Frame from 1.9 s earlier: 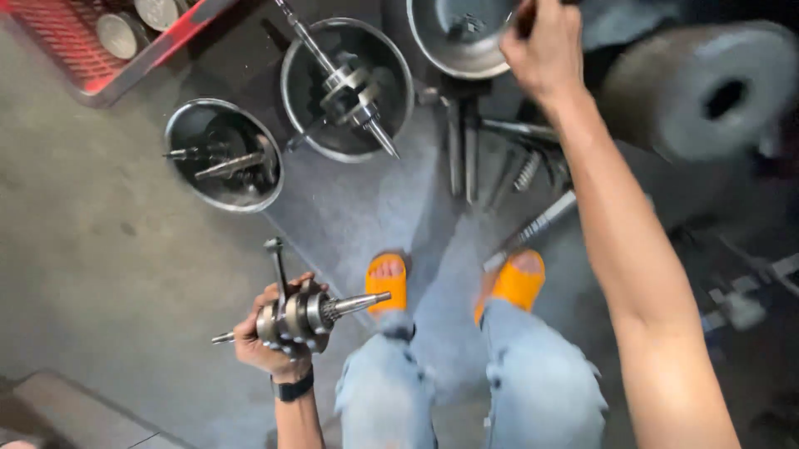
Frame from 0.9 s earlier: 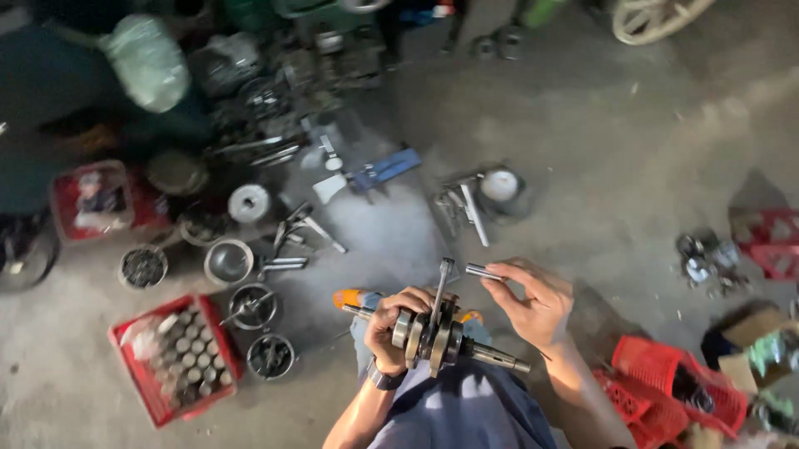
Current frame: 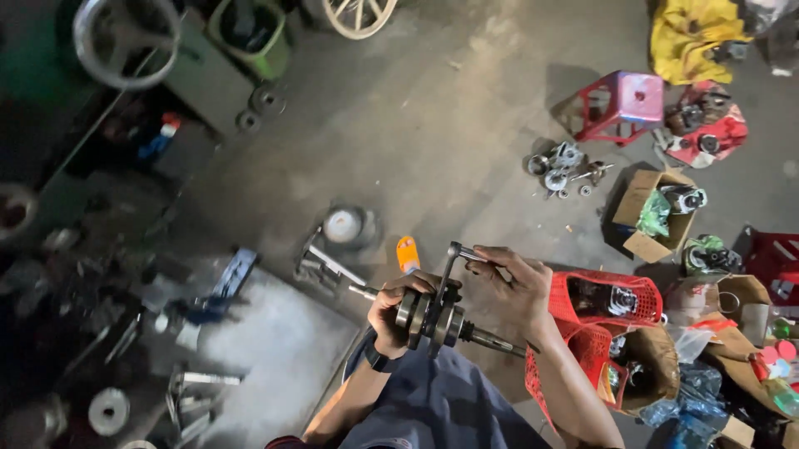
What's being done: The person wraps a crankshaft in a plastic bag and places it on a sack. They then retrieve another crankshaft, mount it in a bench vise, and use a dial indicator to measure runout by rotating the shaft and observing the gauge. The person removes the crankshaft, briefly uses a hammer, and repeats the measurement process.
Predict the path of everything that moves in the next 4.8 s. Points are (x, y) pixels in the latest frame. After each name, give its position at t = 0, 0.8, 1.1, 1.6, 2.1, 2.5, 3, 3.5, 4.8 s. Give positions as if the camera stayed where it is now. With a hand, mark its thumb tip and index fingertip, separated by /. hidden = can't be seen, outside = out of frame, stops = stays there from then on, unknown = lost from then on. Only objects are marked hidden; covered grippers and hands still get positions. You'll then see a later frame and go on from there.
steel crankshaft with connecting rod: (433, 317) outside outside outside outside outside outside outside outside
small steel piston pin: (472, 253) outside outside hidden hidden hidden hidden hidden hidden
left hand: (406, 292)/(432, 297) outside outside outside outside outside outside outside outside
right hand: (474, 263)/(478, 253) outside outside outside outside outside outside outside outside

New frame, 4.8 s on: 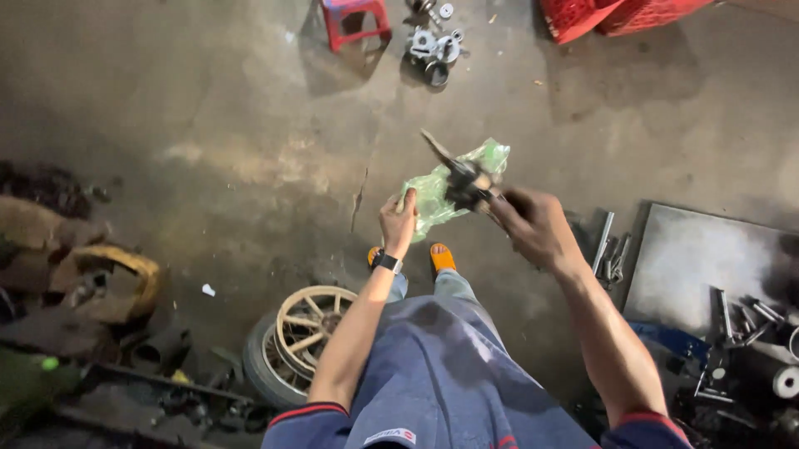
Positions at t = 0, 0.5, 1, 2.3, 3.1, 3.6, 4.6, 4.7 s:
steel crankshaft with connecting rod: (467, 185) (297, 140) outside outside outside stops
green plastic bag: (443, 193) (320, 179) outside outside outside outside outside outside
left hand: (411, 190)/(414, 204) (246, 156)/(259, 169) outside outside outside outside outside outside
right hand: (495, 199)/(509, 227) (313, 140)/(323, 146) outside/(267, 4) outside outside outside outside outside

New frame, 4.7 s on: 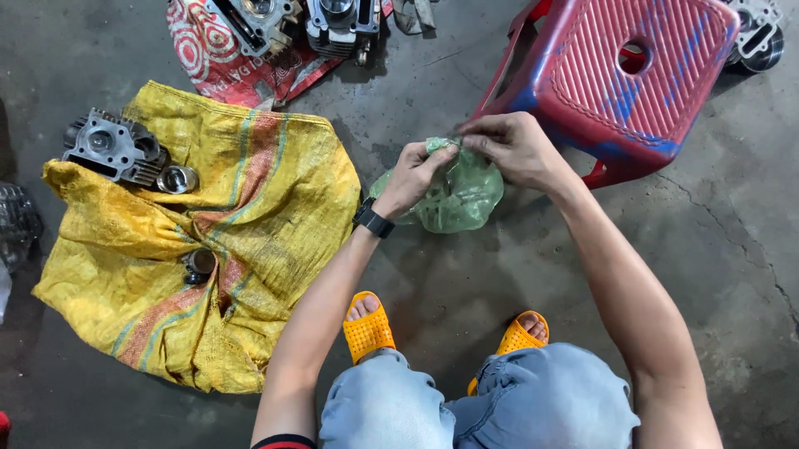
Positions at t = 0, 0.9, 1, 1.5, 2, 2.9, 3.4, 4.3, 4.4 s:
steel crankshaft with connecting rod: (449, 190) (449, 190) (449, 190) (449, 190) (449, 190) (442, 216) (443, 209) (458, 223) (460, 221)
small steel piston pin: hidden hidden hidden hidden hidden (447, 275) (451, 270) (457, 264) (459, 262)
green plastic bag: (449, 191) (447, 187) (445, 185) (431, 193) (425, 196) (436, 214) (438, 209) (446, 215) (447, 213)
left hand: (454, 149)/(445, 171) (469, 160)/(467, 162) (460, 173)/(464, 170) (384, 224)/(378, 228) (420, 224)/(417, 220) (461, 232)/(464, 225) (429, 227)/(435, 220) (450, 222)/(446, 230) (449, 225)/(443, 237)
right hand: (462, 142)/(458, 131) (468, 144)/(465, 165) (468, 145)/(470, 155) (509, 162)/(506, 169) (438, 183)/(440, 173) (453, 238)/(453, 230) (450, 237)/(446, 226) (478, 239)/(482, 240) (477, 245)/(482, 230)

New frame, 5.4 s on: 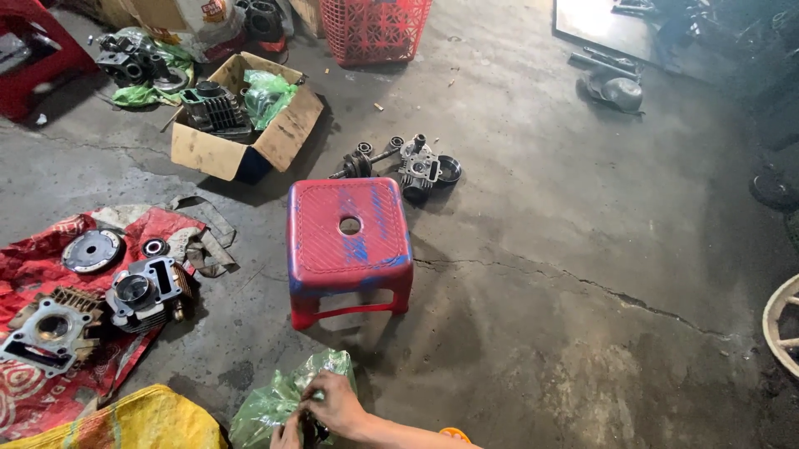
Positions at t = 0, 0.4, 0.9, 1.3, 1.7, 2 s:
left hand: (310, 436)/(300, 408) (303, 413)/(290, 404) (296, 418)/(293, 413) (306, 414)/(301, 419) (303, 439)/(308, 421) (290, 422)/(296, 417)
right hand: (303, 403)/(303, 400) (314, 416)/(292, 394) (307, 408)/(303, 398) (308, 405)/(305, 400) (335, 383)/(323, 363) (318, 417)/(309, 417)

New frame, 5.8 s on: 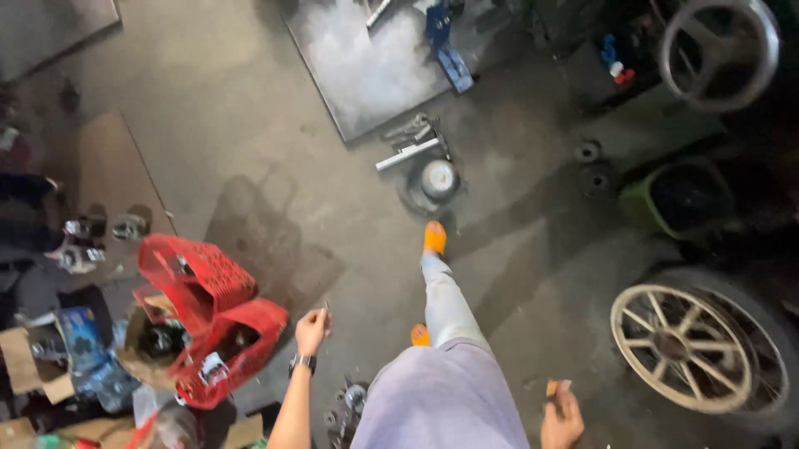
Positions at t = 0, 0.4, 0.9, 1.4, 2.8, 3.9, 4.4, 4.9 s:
steel crankshaft with connecting rod: hidden outside outside outside outside outside (439, 5) (439, 7)
left hand: (325, 315)/(331, 321) (301, 178)/(306, 185) (249, 18)/(253, 29) outside outside outside (428, 1)/(424, 4) (427, 6)/(426, 9)
right hand: (546, 399)/(552, 395) (472, 174)/(473, 161) unknown

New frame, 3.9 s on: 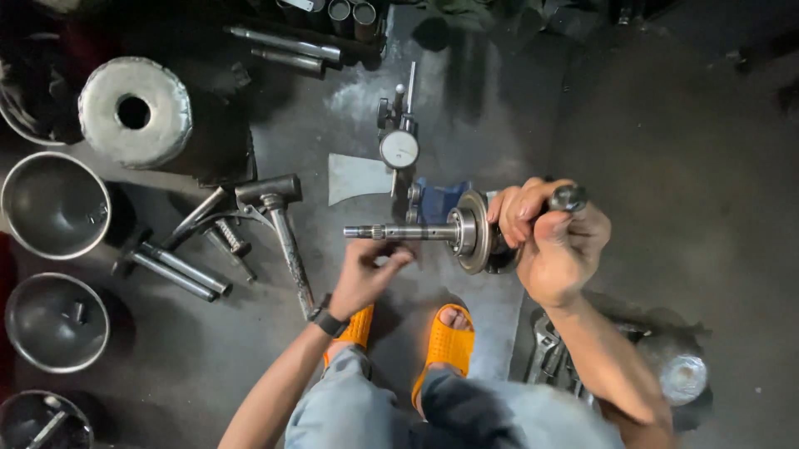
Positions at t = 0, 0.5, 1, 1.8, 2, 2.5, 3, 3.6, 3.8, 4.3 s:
steel crankshaft with connecting rod: (487, 232) (458, 209) (446, 201) (446, 211) (446, 210) (447, 209) (450, 208) stops
left hand: (415, 253)/(411, 252) (408, 216)/(407, 228) (398, 212)/(401, 216) (397, 203)/(406, 211) (398, 202)/(406, 213) (399, 200)/(400, 220) (403, 200)/(409, 214) (404, 201)/(412, 209) stops
right hand: (560, 210)/(524, 215) (486, 181)/(468, 189) (466, 167)/(449, 177) (449, 263)/(434, 254) (450, 280)/(440, 276) (469, 230)/(474, 226) (511, 212)/(532, 212) (519, 197)/(524, 182) (477, 233)/(481, 183) (462, 223)/(462, 190)

